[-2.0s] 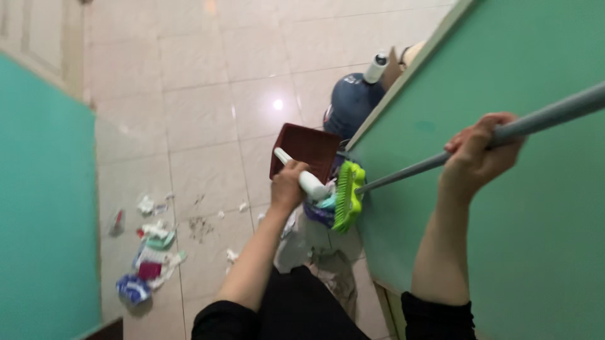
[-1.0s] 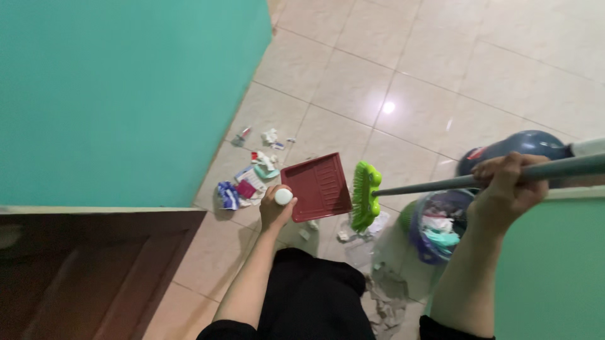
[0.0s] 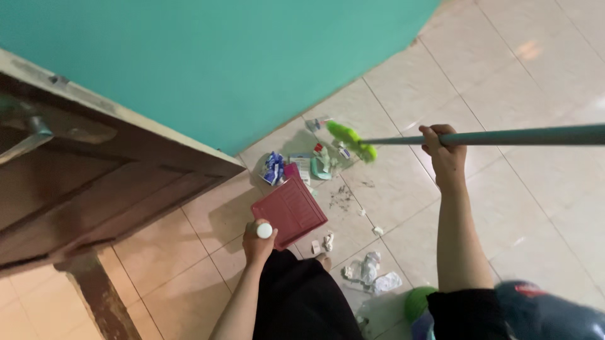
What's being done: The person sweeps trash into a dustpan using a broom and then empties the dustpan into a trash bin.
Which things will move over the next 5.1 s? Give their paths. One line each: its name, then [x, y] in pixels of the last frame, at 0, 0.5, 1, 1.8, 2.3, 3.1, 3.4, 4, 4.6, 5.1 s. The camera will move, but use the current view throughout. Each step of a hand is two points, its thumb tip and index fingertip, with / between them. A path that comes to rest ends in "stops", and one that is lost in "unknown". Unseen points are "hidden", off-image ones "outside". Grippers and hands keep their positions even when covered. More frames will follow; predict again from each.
green broom with grey handle: [411, 141] [386, 129] [404, 154] [407, 155] [357, 168] [339, 164] [340, 159] [327, 176] [340, 176] [326, 190]
dark red dustpan with white handle: [287, 213] [288, 210] [289, 204] [274, 205] [235, 196] [242, 174] [236, 175] [241, 173] [245, 173] [260, 178]
blue and white plastic wrapper: [273, 168] [273, 168] [273, 168] [273, 168] [273, 168] [257, 145] [261, 140] [256, 156] [272, 166] [268, 162]
magenta packet: [291, 171] [291, 171] [291, 171] [291, 171] [291, 171] [273, 152] [276, 151] [274, 163] [280, 165] [287, 171]
mint green wrapper: [320, 170] [320, 170] [320, 170] [320, 170] [320, 170] [320, 170] [320, 170] [320, 170] [320, 170] [284, 142]
small red and white carton: [319, 148] [319, 148] [319, 148] [319, 148] hidden hidden [293, 142] [284, 146] [284, 147] [271, 141]
small clear and red wrapper: [317, 124] [324, 131] [326, 136] [330, 143] stops
crumpled white tissue: [342, 146] [342, 146] [355, 157] [348, 166] stops
left hand: [276, 231]/[266, 224] [281, 230]/[270, 225] [281, 220]/[278, 216] [266, 219]/[257, 214] [236, 205]/[226, 199] [245, 178]/[238, 172] [241, 181]/[238, 179] [244, 173]/[239, 170] [244, 179]/[241, 176] [258, 181]/[252, 177]
right hand: [427, 129]/[425, 132] [394, 130]/[393, 129] [420, 156]/[415, 156] [451, 166]/[444, 169] [380, 175]/[374, 174] [371, 173]/[365, 174] [358, 169]/[354, 171] [349, 182]/[341, 184] [361, 190]/[356, 192] [348, 201]/[341, 203]

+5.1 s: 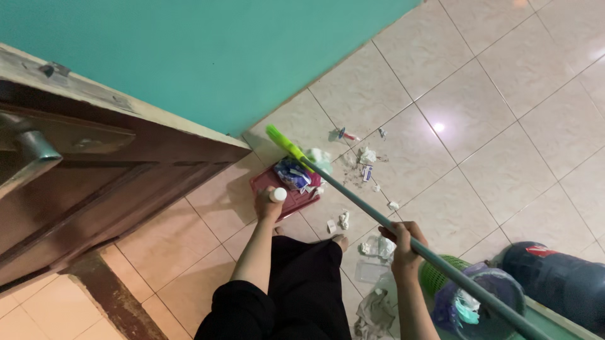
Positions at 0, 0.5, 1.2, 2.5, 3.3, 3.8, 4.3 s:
green broom with grey handle: [373, 213] [398, 203] [387, 221] [430, 256] [536, 331] outside outside
dark red dustpan with white handle: [285, 190] [282, 188] [286, 186] [306, 194] [365, 195] [408, 196] [458, 202]
blue and white plastic wrapper: [292, 174] [281, 180] [275, 189] [294, 194] [339, 183] [376, 178] [414, 180]
magenta packet: [313, 179] [304, 178] [294, 187] [312, 189] [361, 180] [400, 177] [437, 183]
mint green wrapper: [320, 161] [298, 162] [281, 173] [304, 172] [367, 161] [399, 154] [436, 160]
white printed paper packet: [318, 165] [319, 169] [312, 167] [329, 174] hidden hidden hidden
small red and white carton: [293, 150] [279, 145] hidden [300, 151] stops
left hand: [283, 194]/[276, 190] [282, 199]/[271, 194] [283, 198]/[271, 193] [281, 210]/[273, 205] [327, 199]/[320, 192] [371, 191]/[362, 185] [421, 186]/[411, 180]
right hand: [402, 226]/[392, 227] [457, 237]/[445, 235] [433, 240]/[424, 241] [492, 288]/[476, 282] outside outside outside

